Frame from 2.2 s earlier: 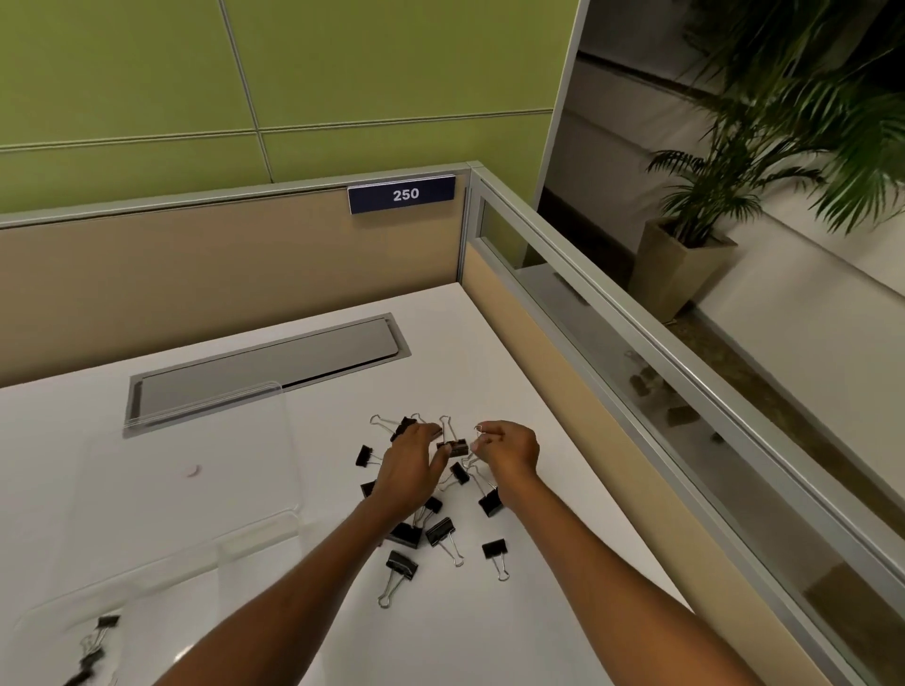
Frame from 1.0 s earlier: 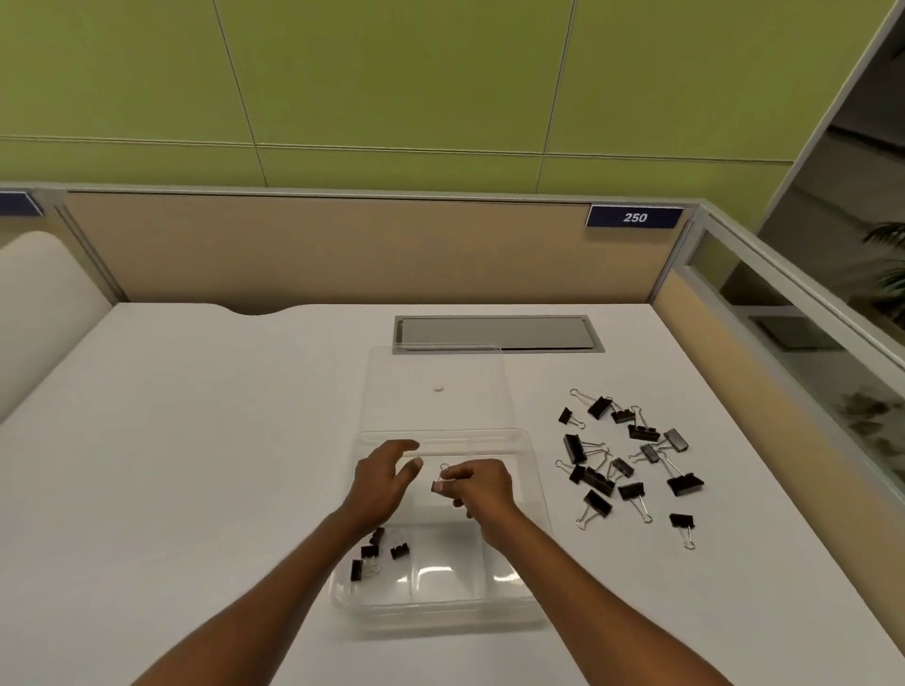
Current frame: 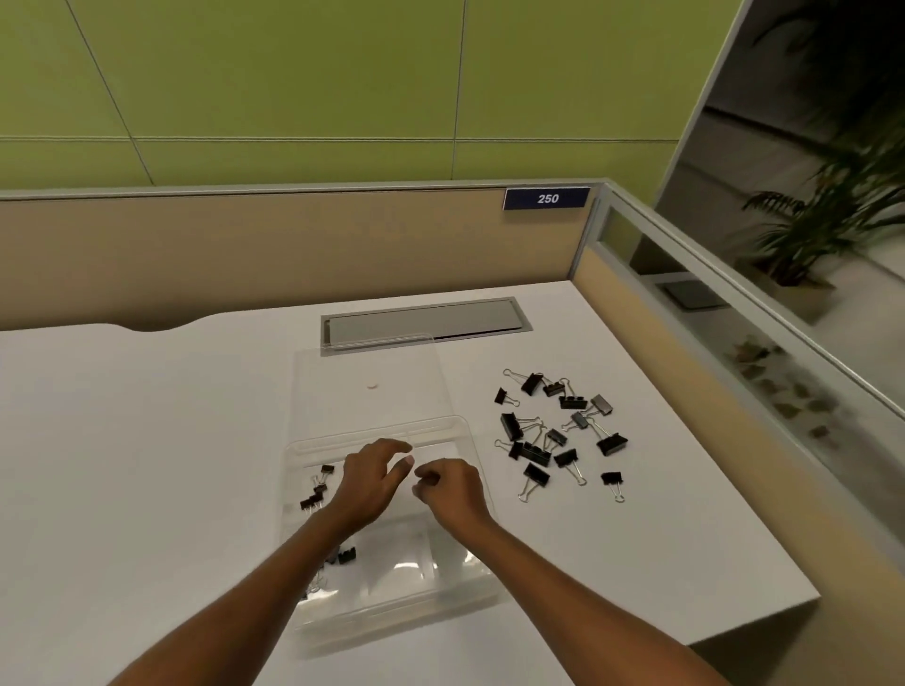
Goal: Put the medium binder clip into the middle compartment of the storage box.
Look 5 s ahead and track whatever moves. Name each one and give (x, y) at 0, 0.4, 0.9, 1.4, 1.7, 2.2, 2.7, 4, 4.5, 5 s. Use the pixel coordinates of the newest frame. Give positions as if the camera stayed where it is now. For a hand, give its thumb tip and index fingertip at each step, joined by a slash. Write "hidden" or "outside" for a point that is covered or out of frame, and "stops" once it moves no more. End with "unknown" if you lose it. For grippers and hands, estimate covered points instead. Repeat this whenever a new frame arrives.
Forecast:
medium black binder clip: (612, 478) (612, 478) (612, 478) (612, 478) (612, 478) (610, 475) (601, 467) (430, 438) (392, 451) (398, 458)
medium black binder clip: (515, 450) (515, 450) (515, 450) (515, 450) (518, 452) (524, 457) (524, 447) (393, 446) (368, 456) (369, 467)
left hand: (410, 454)/(412, 449) (496, 435)/(490, 431) (512, 438)/(523, 427) (502, 469)/(514, 452) (499, 466)/(508, 454) (500, 462)/(514, 447) (529, 449)/(524, 442) (402, 433)/(397, 444) (379, 441)/(371, 446) (384, 439)/(387, 424)
right hand: (415, 487)/(418, 471) (511, 460)/(512, 453) (595, 465)/(592, 458) (613, 482)/(630, 476) (606, 476)/(626, 475) (602, 475)/(624, 472) (596, 467)/(602, 463) (430, 440)/(432, 438) (393, 445)/(393, 446) (418, 443)/(419, 429)

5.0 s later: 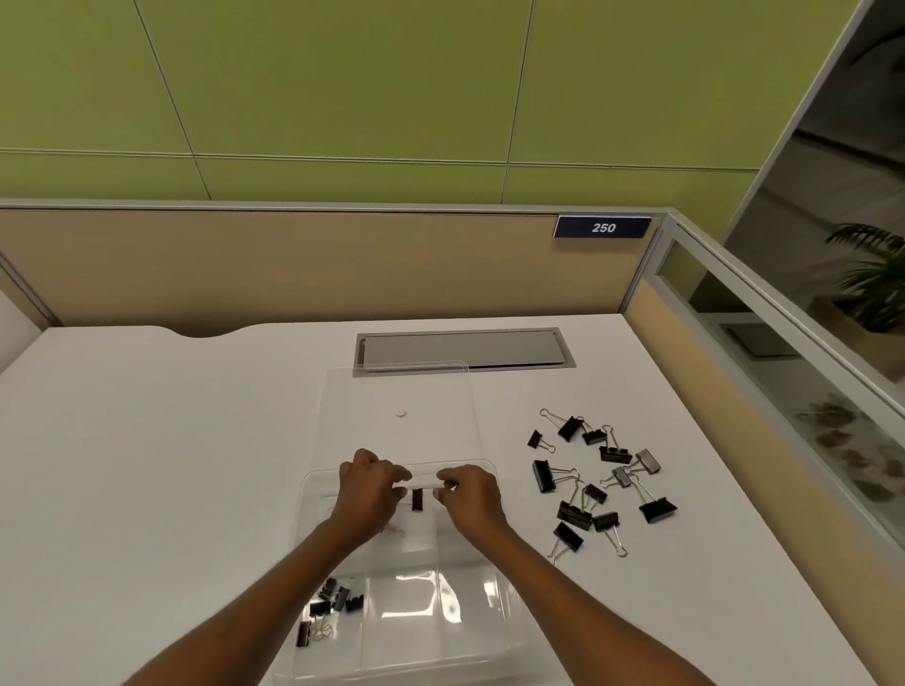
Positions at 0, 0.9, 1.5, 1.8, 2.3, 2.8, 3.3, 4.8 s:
medium black binder clip: (386, 509) (385, 532) stops
medium black binder clip: (594, 494) (594, 494) (594, 494) (598, 497) (595, 498) (585, 465) (533, 450) (420, 526)
medium grey binder clip: (621, 477) (621, 477) (621, 477) (625, 477) (622, 477) (624, 467) (564, 465) (417, 496)
left hand: (405, 482)/(409, 464) (567, 475)/(570, 458) (594, 484)/(600, 468) (590, 506)/(597, 493) (588, 501)/(584, 491) (596, 467)/(594, 462) (542, 450)/(549, 450) (393, 488)/(400, 476)
right hand: (440, 490)/(443, 473) (613, 492)/(612, 486) (633, 490)/(632, 469) (627, 488)/(626, 460) (621, 481)/(627, 463) (615, 469)/(620, 463) (566, 468)/(569, 466) (416, 502)/(424, 518)

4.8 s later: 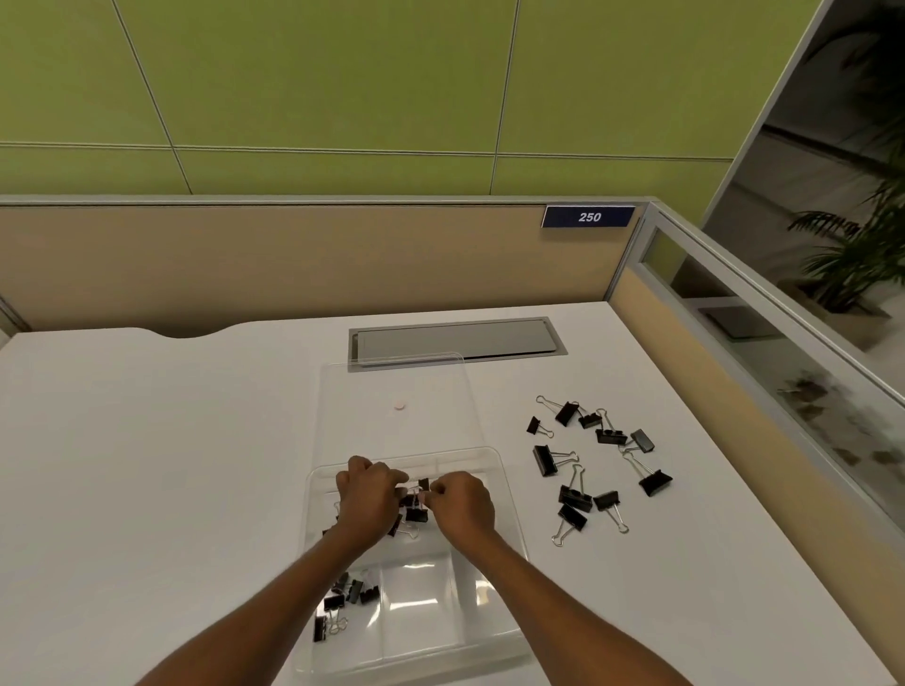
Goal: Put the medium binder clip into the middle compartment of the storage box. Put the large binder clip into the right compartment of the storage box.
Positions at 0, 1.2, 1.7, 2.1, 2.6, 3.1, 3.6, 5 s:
medium black binder clip: (533, 426) (533, 426) (533, 422) (527, 411) (474, 434) (422, 481) (417, 494) hidden
left hand: (399, 479)/(404, 467) (527, 414)/(516, 396) (521, 409)/(508, 395) (508, 406)/(494, 391) (453, 431)/(440, 416) (397, 465)/(388, 454) (399, 468)/(399, 456) (588, 505)/(558, 490)
right hand: (424, 491)/(434, 507) (536, 419)/(543, 404) (530, 425)/(539, 419) (516, 414)/(532, 408) (471, 438)/(474, 433) (414, 486)/(422, 478) (414, 477)/(424, 466) (598, 490)/(611, 479)

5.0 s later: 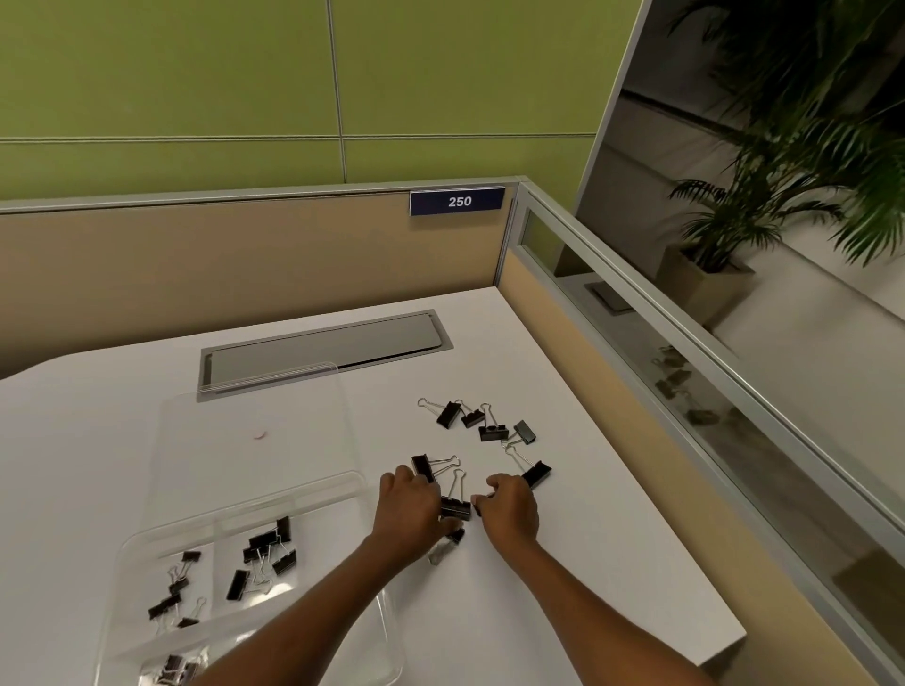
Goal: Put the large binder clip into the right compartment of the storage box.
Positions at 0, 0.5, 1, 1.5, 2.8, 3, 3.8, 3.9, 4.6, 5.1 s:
medium black binder clip: (454, 536) (457, 532) (458, 535) hidden (268, 630) (261, 638) (283, 658) stops
medium black binder clip: (481, 505) (485, 502) (488, 497) (495, 492) (307, 625) (288, 644) hidden hidden hidden hidden
left hand: (458, 519)/(430, 506) (466, 534)/(438, 521) (458, 533)/(440, 522) (452, 539)/(451, 520) (258, 646)/(254, 644) (254, 655)/(247, 651) (246, 633)/(246, 597) (265, 615)/(262, 574) (419, 463)/(420, 441) (450, 416)/(463, 395)
right hand: (474, 497)/(489, 481) (475, 505)/(494, 492) (475, 503)/(497, 489) (479, 498)/(493, 487) (302, 639)/(319, 633) (283, 652)/(298, 647) (274, 635)/(294, 587) (292, 615)/(310, 574) (471, 472)/(476, 455) (530, 439)/(519, 417)

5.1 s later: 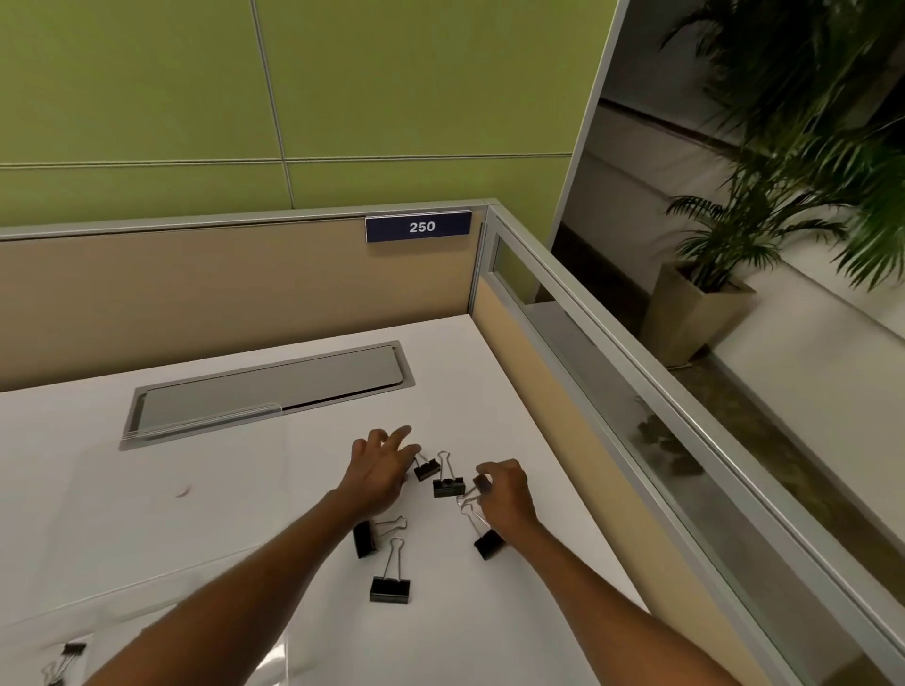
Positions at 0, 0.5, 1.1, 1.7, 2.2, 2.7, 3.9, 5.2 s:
medium black binder clip: (427, 470) (432, 469) (437, 467) (410, 449) (347, 499) (245, 595) outside hidden
medium grey binder clip: (482, 484) (483, 486) (498, 483) (471, 472) (413, 505) (328, 582) outside hidden
left hand: (396, 471)/(414, 445) (406, 470)/(436, 452) (417, 483)/(429, 466) (423, 455)/(409, 439) (372, 494)/(346, 496) (264, 590)/(242, 610) outside outside
right hand: (489, 497)/(478, 469) (484, 497)/(475, 468) (492, 497)/(497, 476) (460, 476)/(463, 475) (411, 505)/(417, 504) (330, 579)/(336, 578) outside outside

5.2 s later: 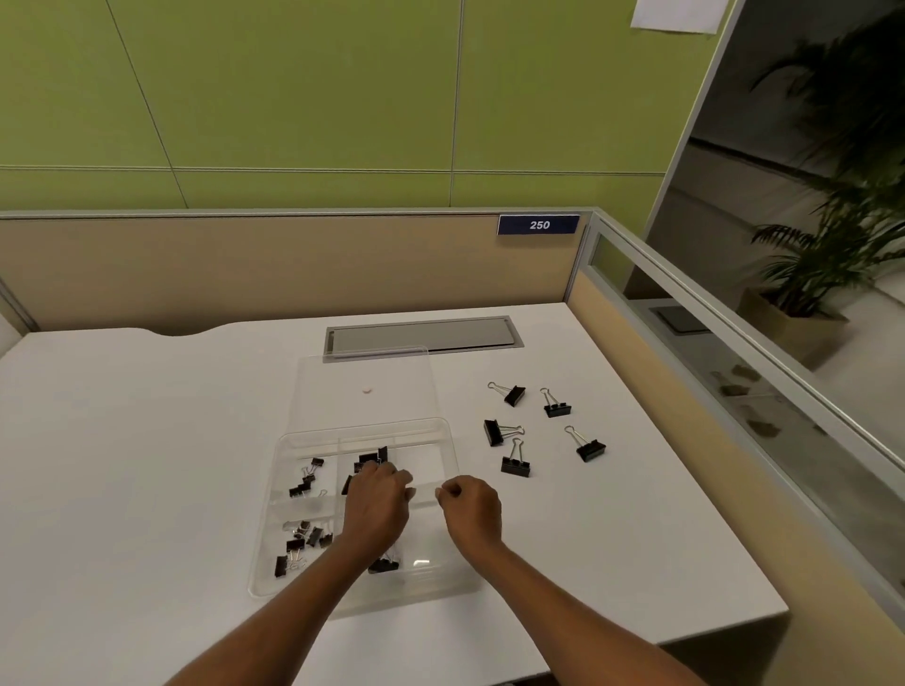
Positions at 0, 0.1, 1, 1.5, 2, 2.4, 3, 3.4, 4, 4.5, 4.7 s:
large black binder clip: (516, 467) (516, 467) (516, 467) (525, 469) (529, 468) (530, 469) (505, 443) (441, 444) (419, 468) (420, 478) (420, 478)
large black binder clip: (591, 450) (591, 450) (591, 450) (590, 443) (587, 446) (581, 455) (534, 436) (474, 438) (438, 456) (436, 457) (428, 461)
left hand: (403, 504)/(403, 496) (420, 497)/(417, 490) (520, 447)/(500, 440) (534, 459)/(503, 448) (535, 463)/(515, 453) (534, 472)/(516, 455) (502, 428)/(500, 435) (436, 429)/(437, 437) (407, 449)/(408, 454) (414, 452)/(407, 448) (402, 437)/(403, 436)
right hand: (440, 491)/(442, 497) (454, 485)/(456, 491) (577, 444)/(571, 449) (579, 440)/(595, 438) (577, 448)/(593, 447) (568, 458)/(582, 455) (530, 435)/(531, 438) (475, 432)/(480, 429) (436, 444)/(445, 441) (429, 446)/(441, 440) (426, 448)/(436, 438)

